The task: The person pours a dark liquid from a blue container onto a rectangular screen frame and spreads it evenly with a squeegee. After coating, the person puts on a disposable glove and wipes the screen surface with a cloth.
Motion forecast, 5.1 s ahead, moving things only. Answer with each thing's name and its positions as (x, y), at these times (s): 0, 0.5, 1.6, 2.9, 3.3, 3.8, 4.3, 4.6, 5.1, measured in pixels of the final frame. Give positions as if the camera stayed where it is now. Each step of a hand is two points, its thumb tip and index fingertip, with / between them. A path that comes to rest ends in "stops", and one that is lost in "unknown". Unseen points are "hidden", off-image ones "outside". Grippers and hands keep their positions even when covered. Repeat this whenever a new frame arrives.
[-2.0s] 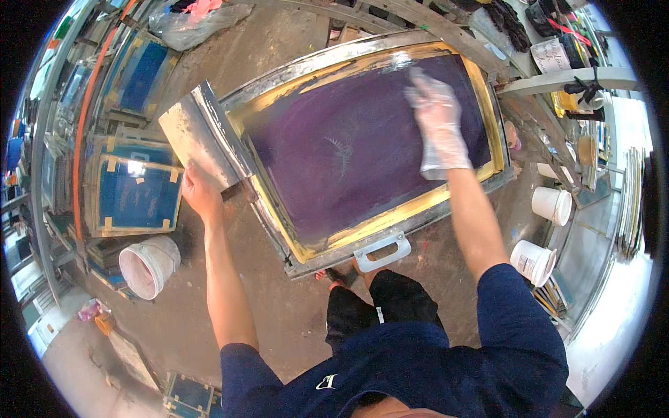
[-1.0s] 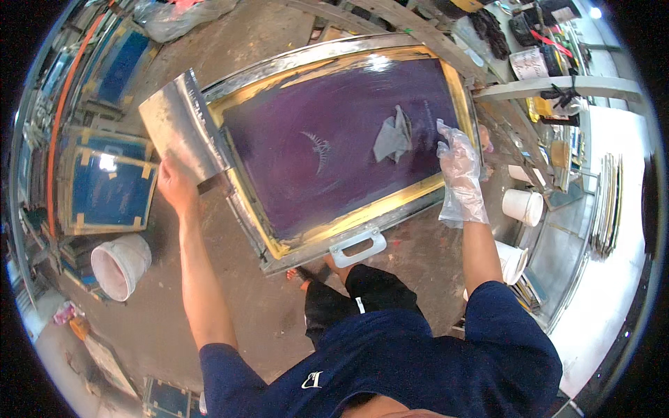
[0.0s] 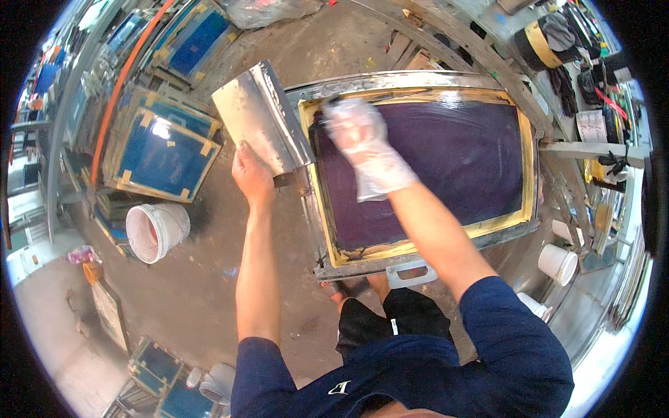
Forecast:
wooden-handled squeegee: (262, 119) (268, 114) (258, 122) (248, 132) (253, 126) (256, 125) stops
gray wiping cloth: (338, 112) (351, 108) (402, 100) (454, 108) (488, 109) (446, 103) (502, 108) (509, 129) (483, 193)
left hand: (240, 145)/(256, 153) (245, 140)/(262, 137) (237, 144)/(254, 147) (231, 148)/(233, 145) (232, 145)/(237, 141) (234, 144)/(241, 140) (233, 138)/(233, 138) (235, 143)/(238, 138) (235, 139)/(239, 133)
right hand: (337, 116)/(343, 120) (342, 116)/(342, 115) (398, 104)/(398, 108) (460, 108)/(456, 108) (473, 110)/(473, 116) (444, 106)/(441, 111) (504, 107)/(502, 107) (509, 129)/(506, 131) (485, 200)/(486, 192)

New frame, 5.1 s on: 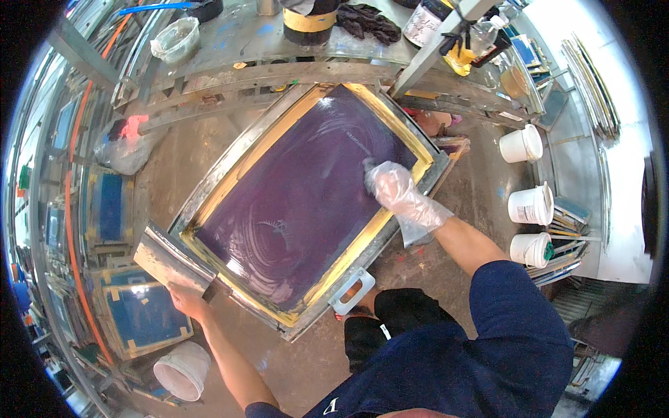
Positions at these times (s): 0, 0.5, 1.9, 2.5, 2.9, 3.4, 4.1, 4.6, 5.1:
wooden-handled squeegee: (172, 261) (171, 260) (174, 262) (174, 260) (174, 256) (173, 256) (171, 257) (171, 256) (225, 361)
gray wiping cloth: (375, 175) (377, 156) (272, 156) (297, 291) (299, 287) (291, 302) (324, 254) (342, 221) (333, 256)
left hand: (168, 285)/(170, 276) (166, 284)/(168, 278) (178, 289)/(178, 285) (169, 284)/(186, 282) (169, 278)/(186, 275) (170, 280)/(184, 278) (169, 283)/(182, 280) (171, 281)/(180, 276) (240, 378)/(234, 364)
right hand: (380, 179)/(376, 171) (378, 162)/(375, 154) (279, 168)/(271, 161) (304, 276)/(300, 275) (311, 285)/(306, 283) (299, 305)/(296, 304) (334, 258)/(327, 255) (348, 231)/(344, 225) (337, 265)/(327, 247)

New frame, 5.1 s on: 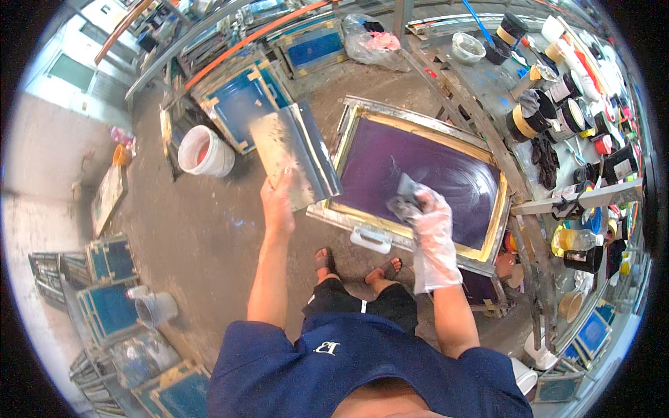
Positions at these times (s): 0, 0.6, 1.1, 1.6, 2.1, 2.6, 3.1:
wooden-handled squeegee: (295, 157) (252, 297) (250, 344) (232, 349) (252, 343) (233, 316) (228, 332)
gray wiping cloth: (407, 199) (281, 297) (249, 296) (271, 314) (261, 320) (272, 351) (282, 358)
left hand: (286, 169)/(290, 166) (252, 310)/(253, 303) (249, 356)/(247, 345) (233, 364)/(231, 349) (252, 356)/(248, 339) (234, 328)/(231, 317) (242, 349)/(232, 339)
right hand: (402, 204)/(410, 193) (291, 305)/(285, 296) (246, 302)/(245, 291) (278, 314)/(276, 311) (260, 326)/(259, 322) (269, 354)/(268, 349) (287, 362)/(281, 352)

